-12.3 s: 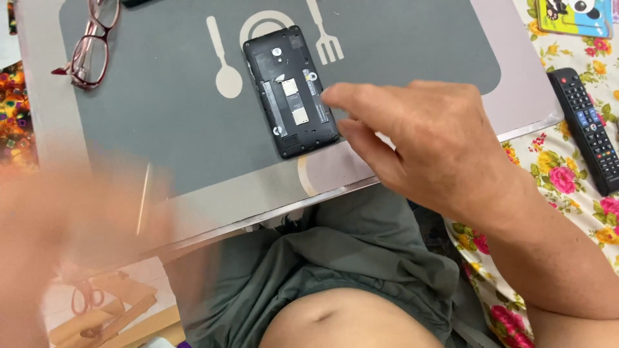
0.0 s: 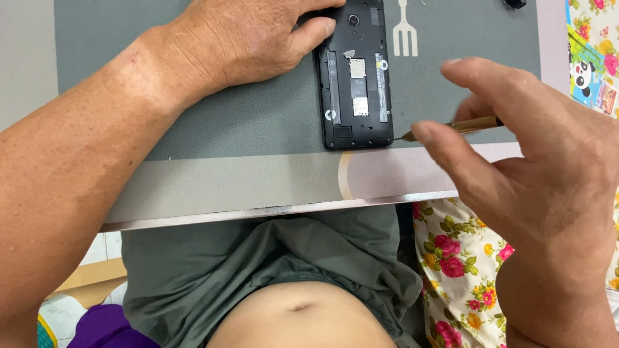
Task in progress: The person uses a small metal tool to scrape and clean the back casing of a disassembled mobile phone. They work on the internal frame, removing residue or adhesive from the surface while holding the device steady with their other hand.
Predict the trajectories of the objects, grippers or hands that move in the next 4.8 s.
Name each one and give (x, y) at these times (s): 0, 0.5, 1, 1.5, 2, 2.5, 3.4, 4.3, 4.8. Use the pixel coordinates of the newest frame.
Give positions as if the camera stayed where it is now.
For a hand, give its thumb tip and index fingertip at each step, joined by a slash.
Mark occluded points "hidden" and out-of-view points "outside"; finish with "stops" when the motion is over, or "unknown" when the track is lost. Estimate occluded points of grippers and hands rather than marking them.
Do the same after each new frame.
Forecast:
small brass-colored screwdriver: (457, 127) (453, 130) (455, 134) (528, 39) outside outside outside (415, 150) (405, 146)
right hand: (424, 114)/(452, 72) (436, 131)/(444, 76) (451, 133)/(447, 84) (498, 24)/outside outside outside outside (416, 120)/(464, 94) (398, 118)/(439, 90)

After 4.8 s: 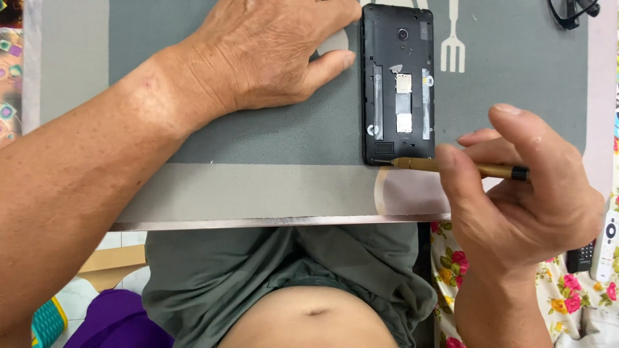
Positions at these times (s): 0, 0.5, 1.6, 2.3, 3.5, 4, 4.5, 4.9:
small brass-colored screwdriver: (455, 167) (443, 157) (426, 156) (392, 161) (430, 166) (438, 161) (397, 169) (371, 166)
left hand: (343, 51)/(326, 29) (346, 62)/(383, 23) (347, 93)/(387, 65) (352, 134)/(385, 73) unknown
right hand: (448, 138)/(501, 114) (417, 130)/(416, 117) (406, 152)/(395, 122) (409, 151)/(385, 129) (409, 153)/(404, 122) (411, 144)/(415, 119) (426, 158)/(390, 139) (414, 170)/(386, 162)

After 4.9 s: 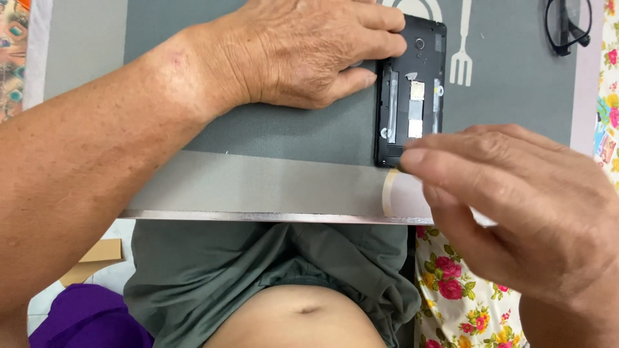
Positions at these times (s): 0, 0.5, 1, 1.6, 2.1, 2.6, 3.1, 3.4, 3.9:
small brass-colored screwdriver: (397, 162) (412, 163) (448, 165) (416, 170) (415, 171) (461, 162) (437, 167) (465, 162) (423, 166)
left hand: (366, 71)/(370, 58) (372, 73)/(371, 58) (373, 86)/(371, 52) (375, 87)/(370, 51) (373, 82)/(368, 50) stops
right hand: (439, 170)/(414, 160) (425, 146)/(427, 133) (429, 150)/(428, 130) (451, 166)/(416, 150) (443, 169)/(427, 138) (431, 156)/(446, 114) (429, 170)/(426, 134) (432, 142)/(452, 118) (446, 154)/(426, 134)

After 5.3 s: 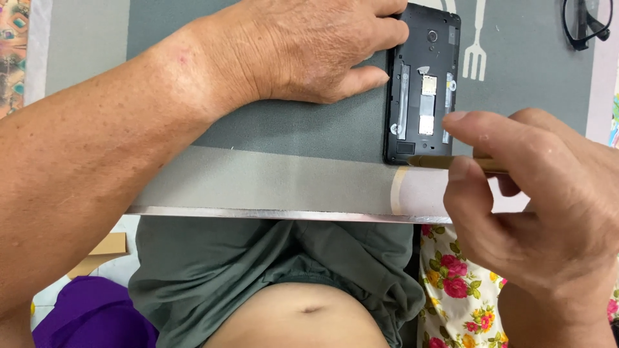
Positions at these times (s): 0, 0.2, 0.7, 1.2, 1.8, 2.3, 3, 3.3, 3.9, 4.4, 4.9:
small brass-colored screwdriver: (469, 164) (439, 163) (465, 164) (450, 165) (455, 164) (459, 164) (464, 162) (453, 164) (457, 166) (460, 162) (445, 161)
left hand: (381, 76)/(372, 48) (380, 76)/(374, 48) (381, 77)/(373, 50) (381, 75)/(373, 50) (381, 74)/(369, 49) (379, 77)/(371, 50) (379, 74)/(368, 49) (379, 75)/(369, 51) (378, 72)/(373, 49) (372, 69)/(383, 34) (370, 68)/(376, 36)
right hand: (474, 150)/(454, 125) (470, 139)/(455, 132) (448, 155)/(448, 119) (445, 156)/(441, 122) (439, 157)/(440, 122) (426, 219)/(462, 111) (447, 149)/(445, 116) (453, 163)/(441, 121) (451, 160)/(446, 122) (458, 145)/(450, 112) (465, 137)/(448, 114)

